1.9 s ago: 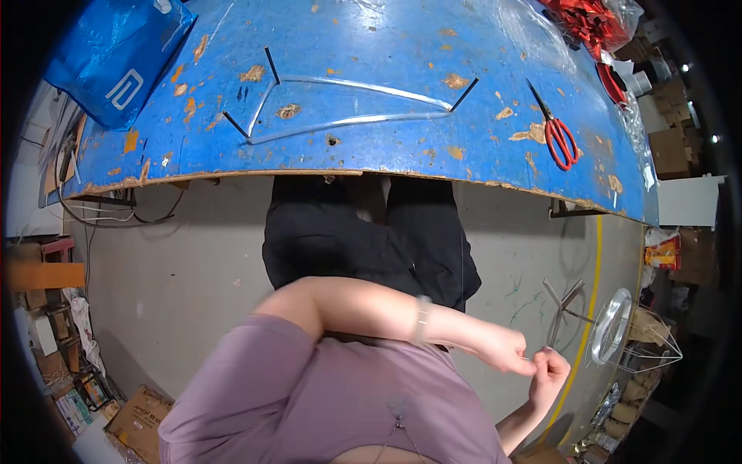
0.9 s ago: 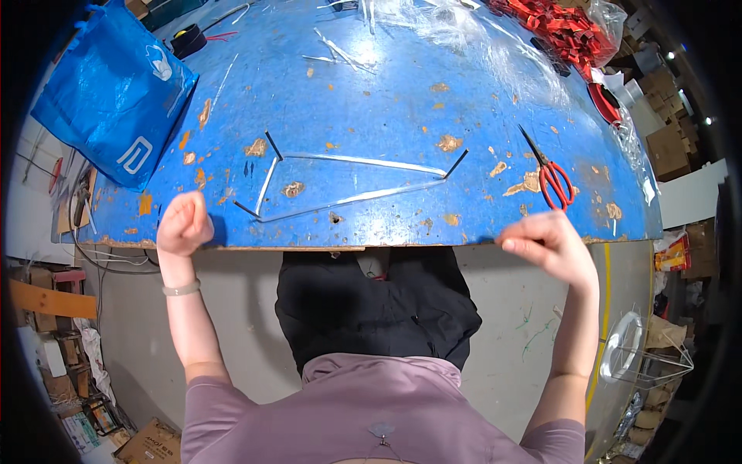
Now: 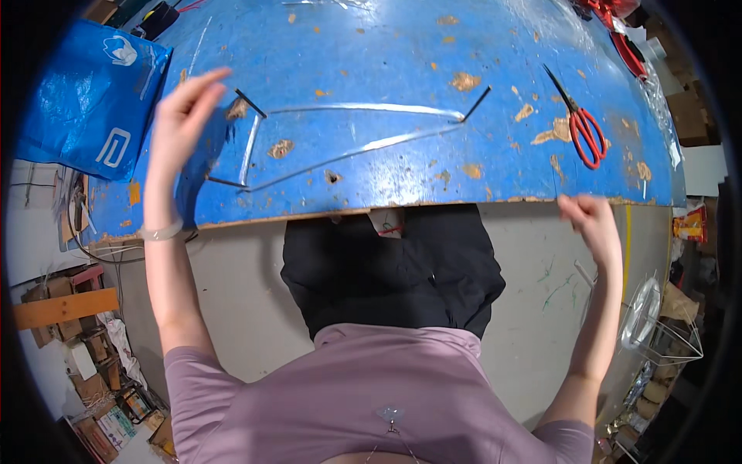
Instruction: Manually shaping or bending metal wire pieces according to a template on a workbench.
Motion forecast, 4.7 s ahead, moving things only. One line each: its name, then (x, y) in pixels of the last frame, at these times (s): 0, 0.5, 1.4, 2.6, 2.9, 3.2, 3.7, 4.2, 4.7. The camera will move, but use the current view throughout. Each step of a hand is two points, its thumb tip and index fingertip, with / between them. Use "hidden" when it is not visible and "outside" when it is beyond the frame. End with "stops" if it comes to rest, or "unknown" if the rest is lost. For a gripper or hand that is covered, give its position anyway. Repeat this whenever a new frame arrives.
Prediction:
thin silvery flat wire strip: (522, 157) (565, 380) (338, 72) (558, 381) (520, 362) (385, 262) (384, 100) (434, 110) (575, 393)
wire reel with silver coil: (641, 313) (641, 313) (645, 328) (612, 344) (612, 346) (619, 338) (612, 345) (623, 337) (623, 337)
left hand: (222, 85)/(229, 70) (568, 386)/(579, 352) (154, 115)/(166, 126) (549, 386)/(540, 358) (471, 366)/(460, 376) (185, 230)/(200, 251) (181, 90)/(198, 89) (265, 86)/(268, 70) (566, 375)/(571, 340)
right hand: (563, 202)/(569, 221) (556, 371)/(548, 375) (579, 112)/(579, 125) (542, 387)/(538, 388) (555, 359)/(557, 357) (587, 314)/(586, 310) (590, 85)/(587, 86) (613, 175)/(617, 194) (568, 390)/(564, 397)

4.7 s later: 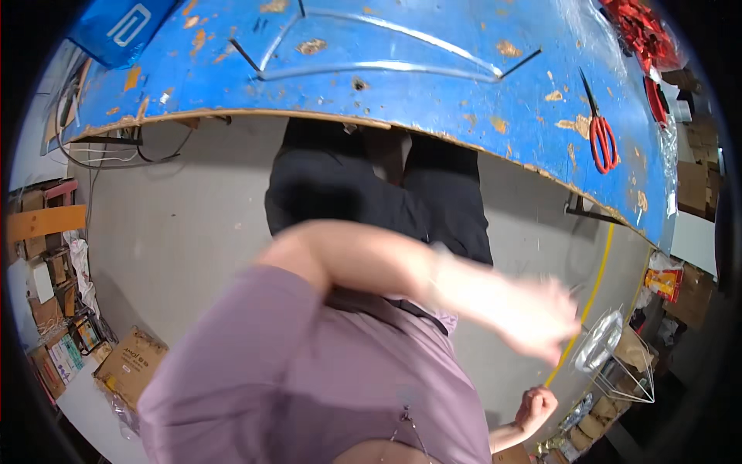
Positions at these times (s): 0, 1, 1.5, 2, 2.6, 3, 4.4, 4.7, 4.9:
thin silvery flat wire strip: (538, 392) outside (473, 82) (532, 388) (436, 172) outside (525, 368) (541, 414) (531, 378)
wire reel with silver coil: (599, 341) (643, 353) (615, 334) (615, 334) (624, 351) (633, 334) (600, 344) stops
left hand: (549, 361)/(557, 327) outside/(209, 10) outside (538, 399)/(539, 373) (190, 94)/(197, 125) outside (509, 132)/(501, 124) (517, 401)/(523, 376) (495, 373)/(464, 380)
right hand: (533, 387)/(526, 394) (594, 105)/(590, 111) (606, 176)/(609, 195) (521, 381)/(513, 383) (592, 269)/(591, 271) (594, 90)/(599, 108) (531, 364)/(523, 375) (540, 417)/(532, 420) (554, 398)/(551, 394)

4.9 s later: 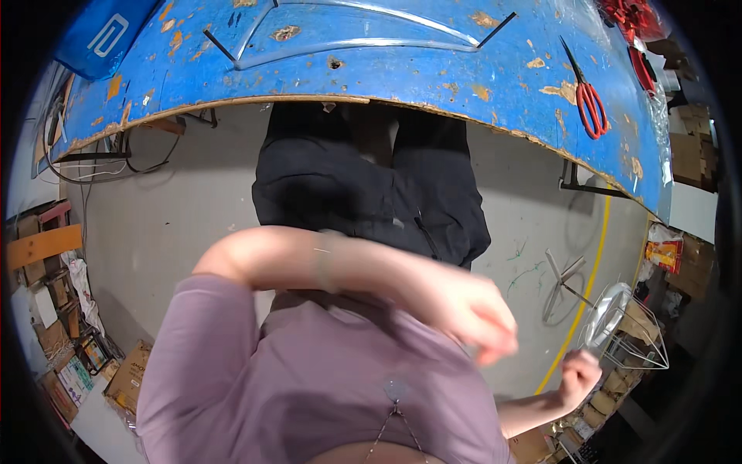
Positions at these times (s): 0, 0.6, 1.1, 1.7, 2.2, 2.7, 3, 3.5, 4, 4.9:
thin silvery flat wire strip: (540, 353) outside (448, 43) (521, 371) (461, 215) outside outside (561, 159) (538, 352) outside
wire reel with silver coil: (607, 314) (620, 308) (614, 313) (614, 313) (619, 323) (634, 321) (637, 314) (625, 325) (625, 325) (644, 329)
left hand: (502, 349)/(470, 359) outside outside (547, 352)/(557, 327) (256, 146)/(262, 184) outside/(172, 15) outside outside (537, 377)/(523, 368) outside/(184, 4)
right hand: (567, 373)/(563, 370) (600, 62)/(597, 67) (608, 155)/(612, 177) (518, 368)/(515, 372) (574, 285)/(574, 284) (586, 79)/(586, 87) (556, 27)/(566, 43) (589, 228)/(587, 244) (537, 349)/(531, 357) (592, 69)/(599, 87)

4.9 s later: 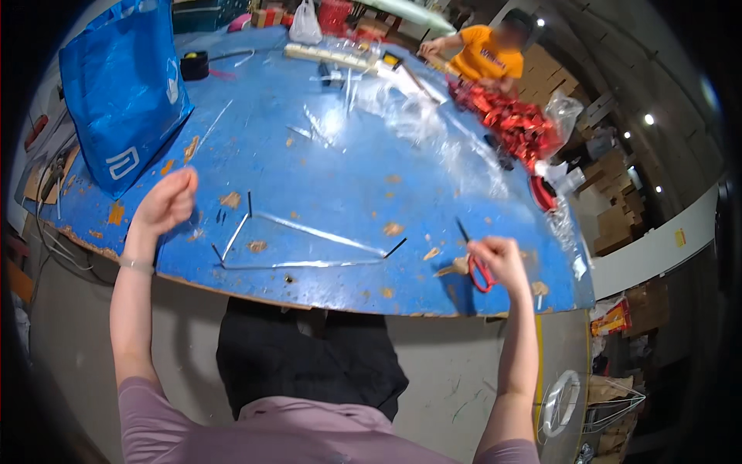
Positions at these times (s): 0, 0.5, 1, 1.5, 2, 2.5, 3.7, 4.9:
thin silvery flat wire strip: (330, 203) (374, 242) (447, 379) (433, 421) (334, 239) (366, 236) (340, 354) (442, 330)
wire reel with silver coil: (561, 404) (552, 397) (552, 397) (552, 406) (555, 402) stops
left hand: (186, 169)/(190, 187) (258, 194)/(259, 190) (314, 242)/(326, 229) (383, 410)/(379, 420) (156, 188)/(165, 205) (245, 210)/(250, 203) (196, 298)/(197, 314) (260, 208)/(271, 186)
right hand: (474, 245)/(481, 255) (498, 284)/(505, 302) (477, 436)/(478, 450) (475, 429)/(478, 430) (475, 277)/(475, 282) (486, 263)/(495, 278) (479, 384)/(483, 387) (492, 395)/(492, 407)

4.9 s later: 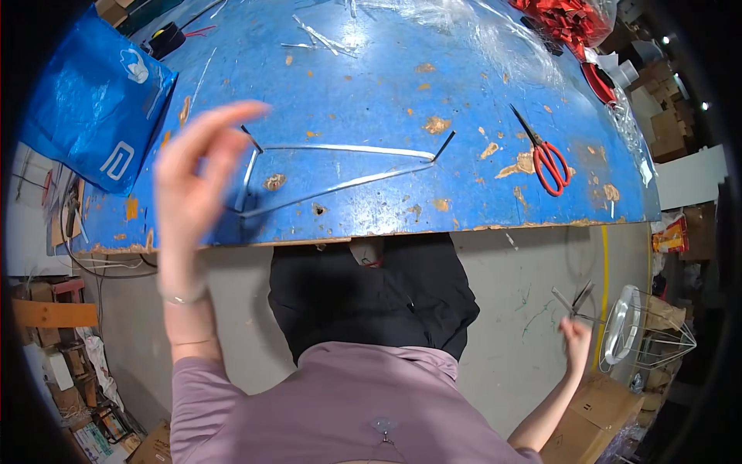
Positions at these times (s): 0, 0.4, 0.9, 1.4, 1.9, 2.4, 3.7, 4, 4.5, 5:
thin silvery flat wire strip: (510, 240) (530, 391) (373, 268) (375, 116) (523, 236) (516, 394) (324, 254) (327, 95) (441, 159) (541, 415)
wire reel with silver coil: (621, 325) (621, 325) (624, 342) (628, 322) (623, 325) (615, 351) (601, 369) (613, 354) (616, 328) (616, 328)
left hand: (243, 142)/(251, 112) (520, 417)/(514, 409) (175, 254)/(193, 264) (220, 119)/(229, 127) (202, 135)/(211, 120) (489, 424)/(474, 418) (148, 251)/(170, 276) (180, 127)/(194, 138) (249, 131)/(259, 118) (549, 413)/(548, 385)
right hand: (563, 319)/(563, 333) (521, 387)/(521, 390) (549, 289)/(551, 289) (525, 121)/(533, 135) (582, 297)/(579, 315) (537, 382)/(539, 385) (522, 255)/(525, 251) (508, 100)/(512, 111) (583, 233)/(586, 247) (539, 415)/(536, 422)

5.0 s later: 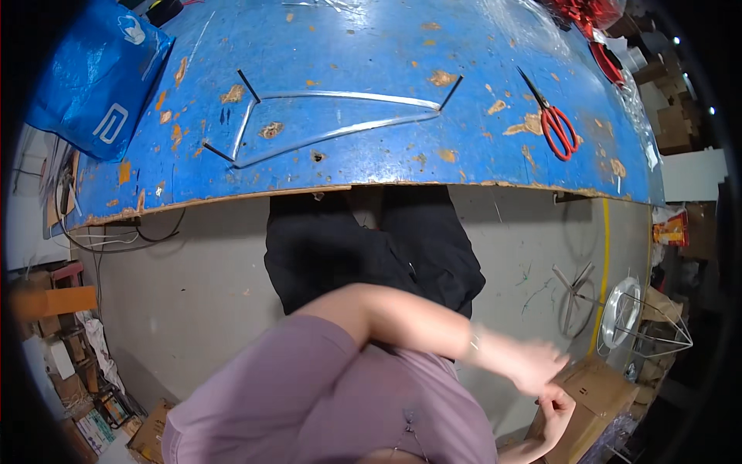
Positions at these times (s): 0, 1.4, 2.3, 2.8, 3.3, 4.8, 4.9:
thin silvery flat wire strip: (545, 392) (399, 63) (515, 220) (512, 210) (550, 381) (537, 371) (529, 384)
wire reel with silver coil: (620, 312) (634, 272) (627, 311) stops
left hand: (556, 389)/(555, 359) (240, 65)/(244, 66) (457, 155)/(428, 94) (459, 151)/(429, 93) (538, 400)/(532, 394) (491, 260)/(506, 232) (540, 349)/(559, 315)
right hand: (543, 392)/(540, 400) (553, 102)/(568, 122) (564, 301)/(565, 321) (565, 294)/(565, 314) (555, 384)/(556, 388) (540, 370)/(537, 378) (534, 382)/(530, 389)

